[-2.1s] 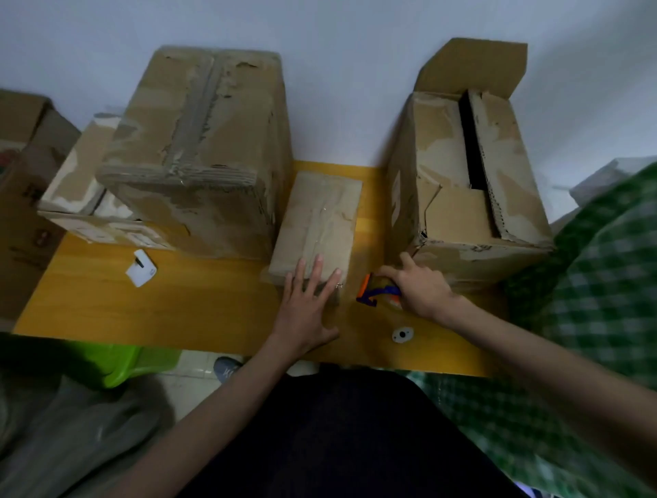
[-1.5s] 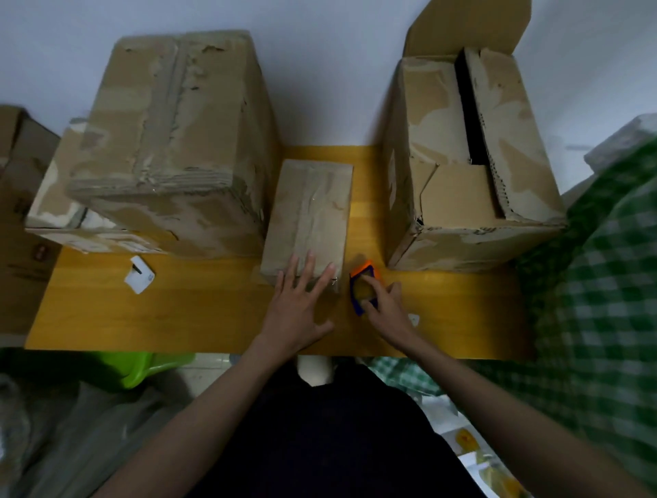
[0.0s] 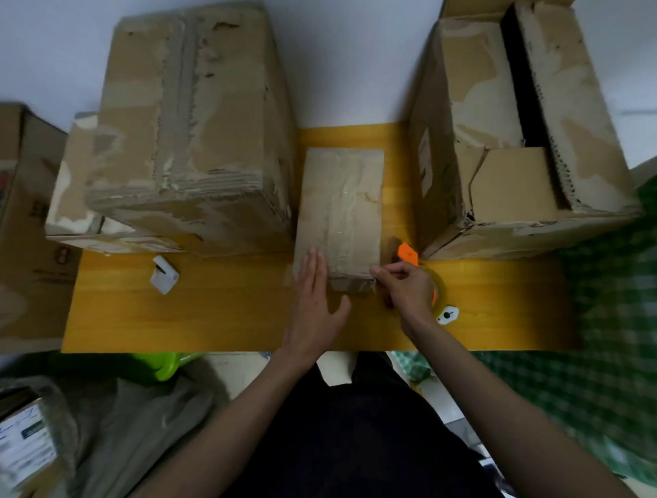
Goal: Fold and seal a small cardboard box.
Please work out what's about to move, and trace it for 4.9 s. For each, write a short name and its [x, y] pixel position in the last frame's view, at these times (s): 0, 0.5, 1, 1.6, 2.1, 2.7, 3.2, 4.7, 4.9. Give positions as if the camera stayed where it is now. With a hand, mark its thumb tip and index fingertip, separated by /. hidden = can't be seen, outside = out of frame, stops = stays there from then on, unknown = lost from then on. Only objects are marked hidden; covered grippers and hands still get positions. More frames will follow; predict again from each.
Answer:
left hand: [347, 294]/[318, 249] [304, 275]/[289, 252] [292, 279]/[298, 264] [304, 276]/[294, 267] [303, 277]/[291, 267] [306, 276]/[302, 267] [347, 277]/[335, 264] [343, 302]/[332, 251] [329, 273]/[294, 247]
right hand: [373, 266]/[379, 273] [370, 263]/[379, 263] [385, 283]/[379, 266] [380, 270]/[387, 259] [375, 277]/[388, 267] [377, 274]/[381, 265] [353, 273]/[359, 263] [377, 297]/[361, 253] [371, 281]/[367, 246]

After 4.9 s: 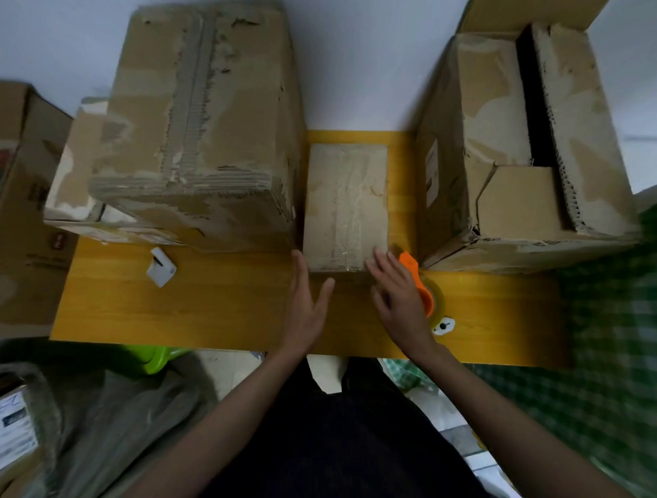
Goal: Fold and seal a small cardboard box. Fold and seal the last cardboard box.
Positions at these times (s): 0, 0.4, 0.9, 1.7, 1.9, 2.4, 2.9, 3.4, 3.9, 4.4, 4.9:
small taped cardboard box: [346, 209] [346, 209] [346, 209] [346, 209] [346, 209] [346, 209] [353, 197] [342, 147] [341, 146] [341, 163] [341, 163]
tall cardboard box with flaps: [524, 154] [524, 154] [524, 154] [524, 154] [524, 154] [524, 154] [524, 154] [524, 154] [524, 154] [522, 162] [500, 163]
left hand: [332, 277]/[298, 249] [312, 260]/[292, 252] [359, 287]/[352, 246] [357, 206]/[360, 184] [365, 207]/[362, 156] [365, 201]/[361, 137] [343, 253]/[327, 213] [323, 199]/[318, 157] [348, 176]/[339, 141] [477, 183]/[446, 158] [477, 217]/[449, 184]
right hand: [373, 288]/[372, 253] [377, 264]/[391, 244] [364, 286]/[360, 247] [360, 272]/[341, 247] [366, 267]/[341, 243] [367, 274]/[347, 242] [378, 258]/[381, 232] [373, 195]/[364, 164] [374, 182]/[367, 160] [598, 169]/[611, 148] [565, 196]/[590, 182]

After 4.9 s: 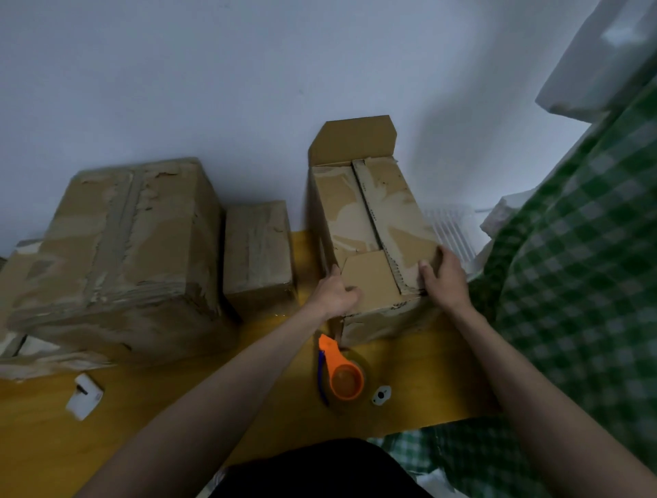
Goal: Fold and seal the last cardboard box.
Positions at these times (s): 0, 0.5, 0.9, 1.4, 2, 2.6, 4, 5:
orange and blue tape dispenser: [342, 373] [342, 373] [342, 373] [342, 373] [342, 373] [342, 373] [342, 373] [333, 386]
tall cardboard box with flaps: [378, 243] [329, 253] [329, 257] [333, 258] [344, 261] [346, 258] [325, 251] [333, 247]
left hand: [361, 287]/[341, 265] [304, 296]/[288, 276] [303, 293]/[281, 259] [316, 265]/[311, 255] [360, 294]/[351, 285] [343, 232]/[309, 238] [283, 187]/[262, 155] [317, 258]/[326, 232]
right hand: [419, 260]/[436, 248] [366, 275]/[388, 256] [340, 314]/[369, 252] [361, 293]/[362, 267] [409, 235]/[427, 228] [391, 276]/[428, 228] [334, 272]/[348, 251] [313, 419]/[340, 385]

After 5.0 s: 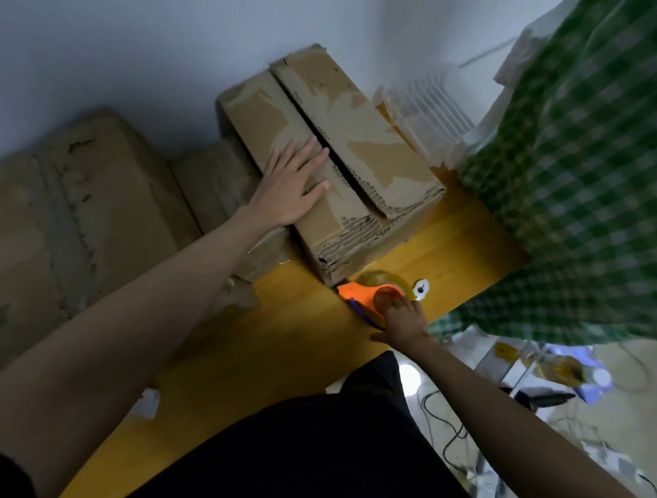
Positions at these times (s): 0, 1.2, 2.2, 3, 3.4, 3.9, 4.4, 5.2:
orange and blue tape dispenser: [376, 300] [539, 191] [474, 136] [437, 134] [429, 161] [371, 134] [362, 143] [365, 141]
tall cardboard box with flaps: [328, 164] [346, 193] [349, 201] stops
left hand: [327, 181]/[324, 148] [355, 216]/[348, 185] [392, 86]/[398, 101] [343, 93]/[349, 96] [275, 65]/[272, 69] [279, 76]/[275, 77] [282, 95]/[279, 96] [292, 88]/[280, 109]
right hand: [371, 335]/[383, 297] [543, 208]/[554, 199] [512, 182]/[502, 146] [460, 188]/[451, 134] [438, 187]/[440, 155] [357, 142]/[382, 131] [344, 150]/[374, 136] [346, 145]/[375, 134]

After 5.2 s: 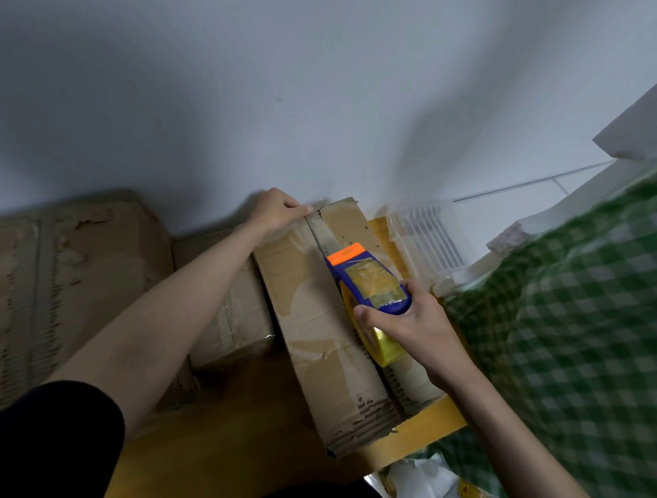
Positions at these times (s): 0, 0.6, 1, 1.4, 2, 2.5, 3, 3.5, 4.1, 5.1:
orange and blue tape dispenser: [371, 296] [368, 295] [435, 374] [448, 401] [421, 416] [415, 423] [413, 421] [418, 422] [424, 427] [437, 414]
left hand: [310, 207]/[295, 221] [312, 211]/[298, 215] [309, 207]/[299, 208] [303, 220]/[313, 206] [322, 286]/[335, 247] [333, 324]/[345, 280] [352, 368]/[365, 315] [352, 365]/[366, 313] [355, 371]/[372, 322] [400, 444]/[372, 326]
right hand: [353, 309]/[380, 293] [349, 328]/[376, 285] [429, 426]/[438, 358] [436, 446]/[449, 383] [408, 437]/[437, 404] [401, 449]/[429, 411] [410, 456]/[441, 405] [409, 446]/[444, 388] [416, 444]/[453, 379] [427, 441]/[464, 382]

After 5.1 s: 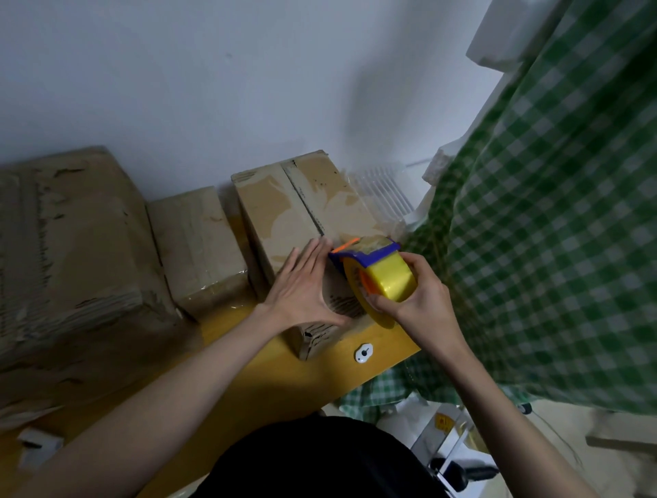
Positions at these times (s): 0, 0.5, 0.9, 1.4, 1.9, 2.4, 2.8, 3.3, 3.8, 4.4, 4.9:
orange and blue tape dispenser: [375, 275] [380, 261] [375, 262] [378, 262] [418, 298] [437, 314] [432, 312] [429, 311] [422, 315] [433, 327] [482, 377]
tall cardboard box with flaps: [312, 249] [329, 233] stops
left hand: [355, 322]/[326, 237] [352, 298]/[343, 221] [349, 297]/[346, 221] [354, 290]/[346, 224] [357, 286]/[344, 220] [360, 289]/[350, 219] [360, 299]/[362, 231] [360, 289]/[370, 249] [354, 287]/[385, 263] stops
right hand: [367, 294]/[393, 249] [371, 281]/[399, 242] [363, 279]/[393, 243] [366, 277]/[399, 236] [405, 320]/[436, 268] [428, 334]/[457, 288] [421, 328]/[449, 283] [418, 321]/[445, 279] [413, 329]/[436, 286] [420, 356]/[442, 306] [473, 400]/[490, 357]

